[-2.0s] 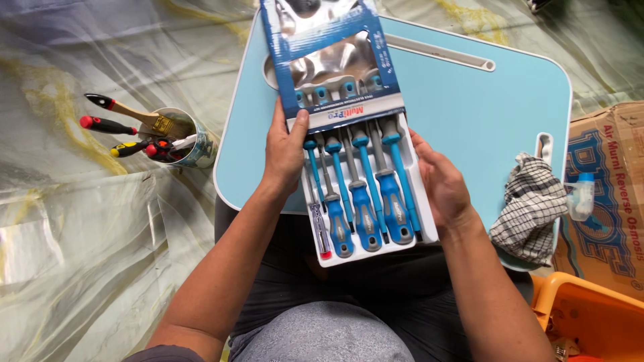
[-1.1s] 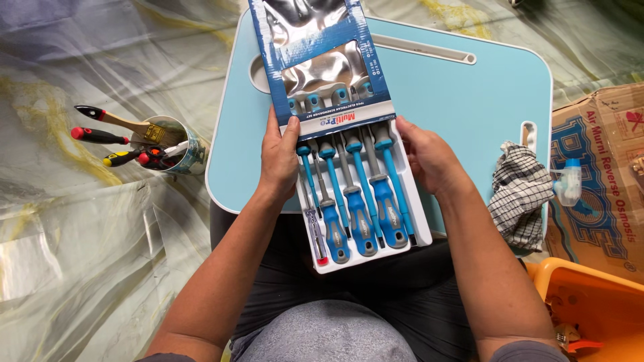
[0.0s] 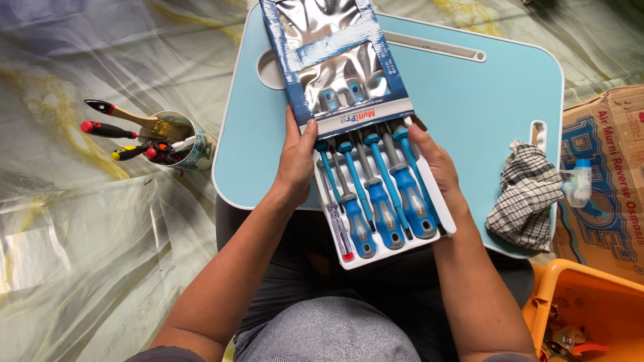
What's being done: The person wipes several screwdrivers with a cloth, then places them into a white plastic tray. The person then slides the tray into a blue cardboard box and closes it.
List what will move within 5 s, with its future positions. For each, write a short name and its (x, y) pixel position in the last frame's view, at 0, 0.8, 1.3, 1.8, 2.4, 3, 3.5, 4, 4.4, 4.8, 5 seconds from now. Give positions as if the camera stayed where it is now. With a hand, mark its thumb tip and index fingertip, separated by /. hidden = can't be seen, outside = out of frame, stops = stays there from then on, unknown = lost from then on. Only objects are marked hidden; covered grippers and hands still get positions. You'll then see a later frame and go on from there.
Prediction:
blue cardboard screwdriver box: (337, 56) (353, 48) (339, 48) (322, 49) (321, 53) (327, 51) (316, 54) (311, 71) (345, 114) (330, 132) (329, 140)
white plastic tray of screwdrivers: (376, 179) (382, 169) (381, 169) (389, 165) (400, 162) (421, 145) (414, 116) (380, 107) (409, 136) (392, 147) (386, 156)
left hand: (312, 121)/(298, 100) (309, 97)/(296, 80) (301, 98)/(290, 77) (295, 104)/(281, 90) (307, 117)/(288, 105) (316, 111)/(299, 97) (333, 112)/(302, 106) (352, 142)/(310, 130) (360, 211)/(351, 190) (268, 128)/(250, 103) (258, 127)/(254, 106)
right hand: (407, 129)/(386, 128) (405, 151)/(400, 127) (403, 155)/(396, 132) (408, 157)/(396, 134) (413, 158)/(395, 133) (494, 170)/(454, 125) (497, 138)/(448, 106) (452, 122)/(417, 107) (464, 149)/(447, 135) (458, 147)/(441, 150) (454, 155)/(441, 157)

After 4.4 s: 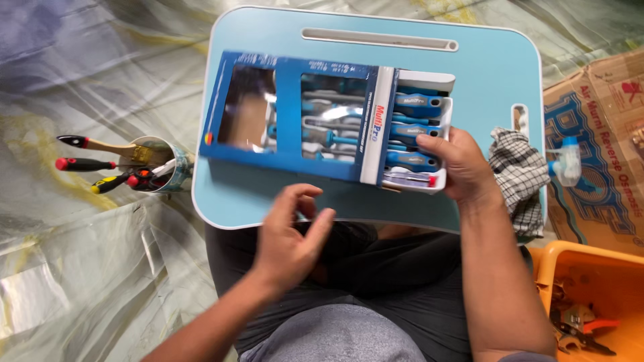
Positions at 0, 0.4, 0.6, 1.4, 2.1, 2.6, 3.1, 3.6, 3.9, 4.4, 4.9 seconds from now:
blue cardboard screwdriver box: (299, 119) (292, 137) (291, 146) (300, 148) (302, 147) (295, 126) (291, 127) (284, 123) (283, 125) (283, 132) (288, 133)
white plastic tray of screwdrivers: (368, 131) (358, 143) (353, 153) (315, 149) (308, 148) (297, 127) (293, 128) (287, 128) (286, 130) (285, 134) (289, 134)
left hand: (326, 217)/(315, 197) (225, 145)/(203, 122) (213, 146)/(206, 125) (216, 153)/(210, 130) (224, 157)/(212, 131) (201, 97)/(163, 77) (331, 226)/(307, 171) (289, 205)/(276, 172) (287, 218)/(271, 193) (293, 216)/(278, 211) (296, 218)/(281, 212)
right hand: (423, 136)/(408, 123) (422, 133)/(407, 138) (420, 141)/(408, 145) (394, 141)/(386, 141) (375, 148)/(391, 123) (404, 121)/(412, 101) (391, 162)/(393, 133) (365, 159)/(365, 140) (376, 192)/(372, 168) (360, 174)/(362, 164) (357, 173)/(354, 163)

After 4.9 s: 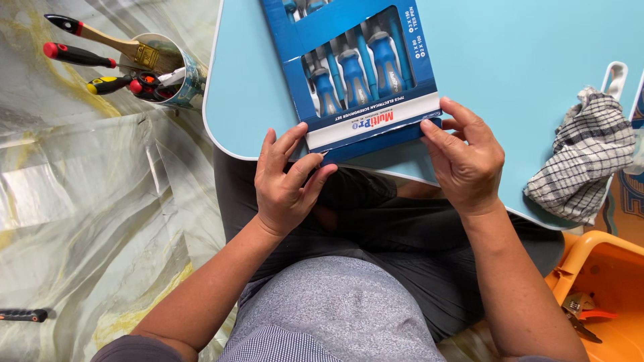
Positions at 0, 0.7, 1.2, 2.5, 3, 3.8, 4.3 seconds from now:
blue cardboard screwdriver box: (350, 62) (350, 64) (346, 65) (344, 82) (267, 120) (130, 189) (153, 159)
white plastic tray of screwdrivers: (351, 64) (350, 66) (348, 67) (342, 83) (264, 123) (134, 190) (156, 159)
left hand: (336, 170)/(321, 159) (334, 172)/(317, 158) (328, 165)/(316, 138) (282, 138)/(231, 105) (142, 162)/(120, 123) (117, 218)/(80, 217) (135, 176)/(107, 177)
right hand: (419, 132)/(422, 120) (420, 132)/(425, 126) (418, 129)/(433, 106) (435, 94)/(473, 65) (397, 131)/(394, 114) (196, 172)/(215, 140) (179, 137)/(191, 111)

